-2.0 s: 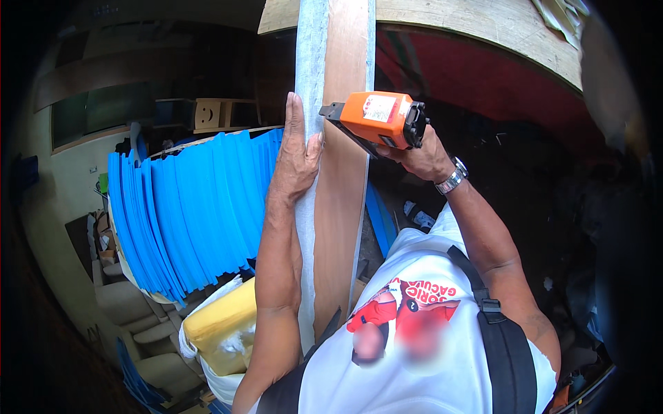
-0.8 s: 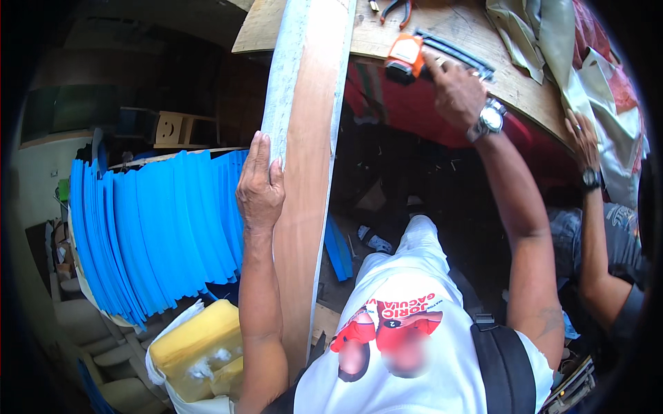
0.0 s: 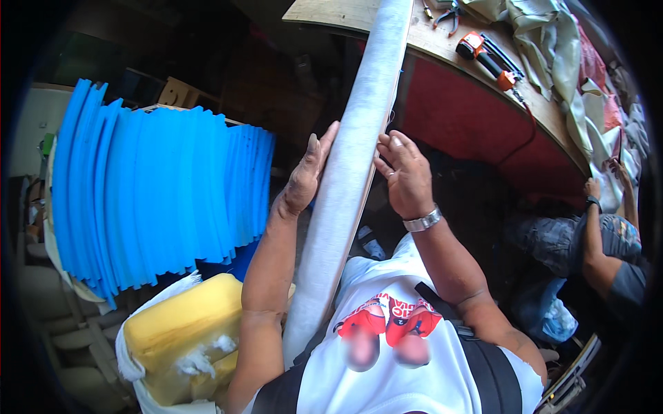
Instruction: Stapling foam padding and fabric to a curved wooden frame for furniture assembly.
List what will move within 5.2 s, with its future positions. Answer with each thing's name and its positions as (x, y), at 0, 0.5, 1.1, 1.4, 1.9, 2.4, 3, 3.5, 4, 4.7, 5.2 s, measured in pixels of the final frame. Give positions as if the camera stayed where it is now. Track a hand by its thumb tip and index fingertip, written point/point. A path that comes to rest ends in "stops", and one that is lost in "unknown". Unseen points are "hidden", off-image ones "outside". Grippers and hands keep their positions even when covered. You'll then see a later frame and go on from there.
long wooden board padded with gray fabric: (348, 166) (323, 202) (317, 217) (320, 216) (334, 195) (355, 162) (369, 172) (360, 160) (376, 166) (403, 135) (402, 143)
left hand: (308, 139)/(334, 124) (278, 186)/(314, 145) (266, 193)/(307, 162) (266, 198)/(308, 165) (297, 152)/(339, 142) (358, 67)/(379, 69) (367, 197)/(358, 154) (364, 58)/(378, 63) (390, 123)/(389, 91) (388, 149)/(375, 113) (388, 143)/(383, 107)
right hand: (396, 137)/(390, 132) (349, 162)/(351, 167) (341, 179)/(340, 183) (347, 178)/(346, 184) (371, 154)/(361, 170) (380, 146)/(370, 163) (391, 153)/(381, 164) (386, 157)/(378, 169) (390, 153)/(380, 163) (482, 91)/(491, 76) (499, 66)/(501, 61)

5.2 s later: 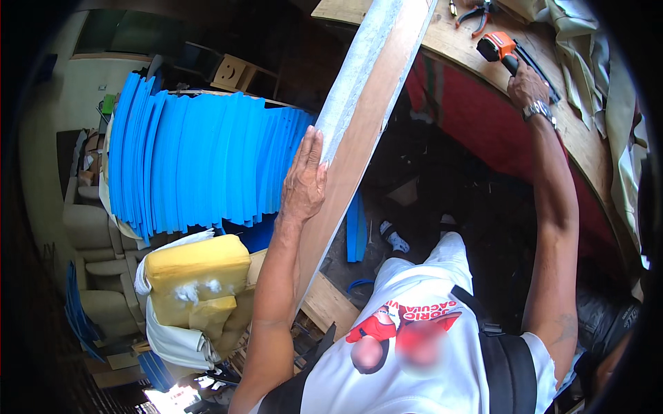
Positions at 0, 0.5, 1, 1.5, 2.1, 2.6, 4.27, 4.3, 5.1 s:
orange pneumatic staple gun: (516, 62) (400, 162) (374, 169) (365, 190) (534, 94) (543, 102) stops
long wooden board padded with gray fabric: (337, 166) (340, 180) (331, 195) (329, 204) (326, 175) (316, 198) (297, 201) (304, 201) (287, 225)
left hand: (323, 164)/(318, 131) (323, 167)/(312, 134) (323, 175)/(308, 139) (327, 178)/(308, 139) (306, 170)/(292, 153) (275, 174)/(292, 162) (301, 112)/(327, 98) (305, 115)/(332, 100) (252, 242)/(266, 217)
right hand: (514, 75)/(520, 68) (403, 190)/(402, 175) (365, 196)/(375, 183) (364, 217)/(373, 202) (538, 116)/(528, 84) (435, 138)/(431, 132) (305, 212)/(307, 220) (308, 211)/(309, 219) (307, 219)/(308, 221)

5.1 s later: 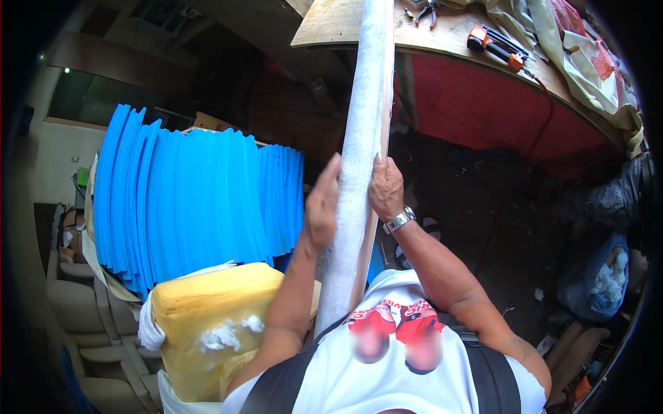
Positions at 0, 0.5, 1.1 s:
long wooden board padded with gray fabric: (362, 166) (363, 168) (349, 177)
left hand: (333, 185)/(338, 160) (381, 141)/(385, 117) (347, 241)/(327, 212)

